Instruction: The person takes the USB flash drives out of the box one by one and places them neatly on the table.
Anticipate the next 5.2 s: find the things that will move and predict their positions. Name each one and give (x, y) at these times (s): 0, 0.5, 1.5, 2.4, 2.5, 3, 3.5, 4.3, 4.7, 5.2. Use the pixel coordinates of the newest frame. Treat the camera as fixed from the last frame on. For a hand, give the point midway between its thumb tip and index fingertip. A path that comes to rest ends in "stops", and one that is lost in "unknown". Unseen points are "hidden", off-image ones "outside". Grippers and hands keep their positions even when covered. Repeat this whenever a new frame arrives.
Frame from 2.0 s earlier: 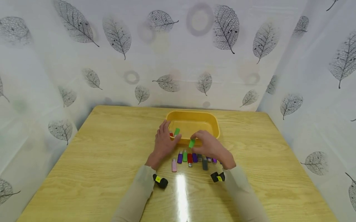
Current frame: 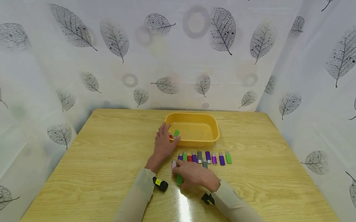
right hand: (177, 184) (177, 183) (176, 182) (183, 162) (184, 160) (185, 143) (181, 135) (180, 135) (180, 135) (183, 137)

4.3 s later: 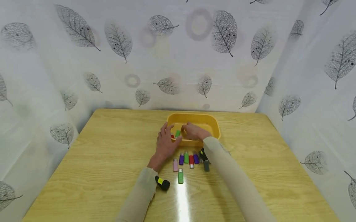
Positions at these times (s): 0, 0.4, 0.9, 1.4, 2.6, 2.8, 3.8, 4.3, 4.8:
pink USB flash drive: hidden hidden (185, 137) (185, 135) (190, 133) (191, 131) (193, 133) (193, 135) (193, 139)
right hand: (181, 135) (181, 135) (185, 136) (186, 136) (189, 137) (189, 136) (191, 139) (192, 140) (192, 143)

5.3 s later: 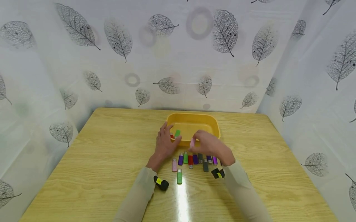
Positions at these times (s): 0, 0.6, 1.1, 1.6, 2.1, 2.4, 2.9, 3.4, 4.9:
pink USB flash drive: (192, 144) (194, 162) (192, 169) (191, 171) stops
right hand: (192, 149) (193, 169) (192, 177) (192, 177) (192, 180) (191, 180) (193, 179) (192, 179) (193, 159)

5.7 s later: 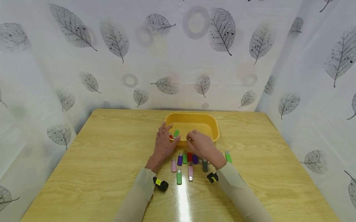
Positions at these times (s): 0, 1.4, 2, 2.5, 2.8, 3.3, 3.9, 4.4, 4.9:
green USB flash drive: (176, 134) hidden (178, 132) (190, 131) (194, 129) (199, 131) (203, 140) (203, 149) (200, 165)
right hand: (187, 141) (176, 136) (177, 136) (188, 136) (192, 133) (197, 134) (201, 144) (202, 152) (198, 168)

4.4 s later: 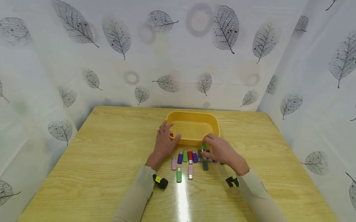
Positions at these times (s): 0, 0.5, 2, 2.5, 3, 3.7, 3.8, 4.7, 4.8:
green USB flash drive: (204, 147) (200, 164) (199, 169) stops
red USB flash drive: (171, 134) (171, 134) (171, 134) (171, 134) (171, 134) (172, 134) (172, 134) (181, 130) (183, 129)
right hand: (202, 151) (198, 167) (195, 172) (187, 139) (177, 133) (171, 134) (171, 134) (178, 132) (180, 132)

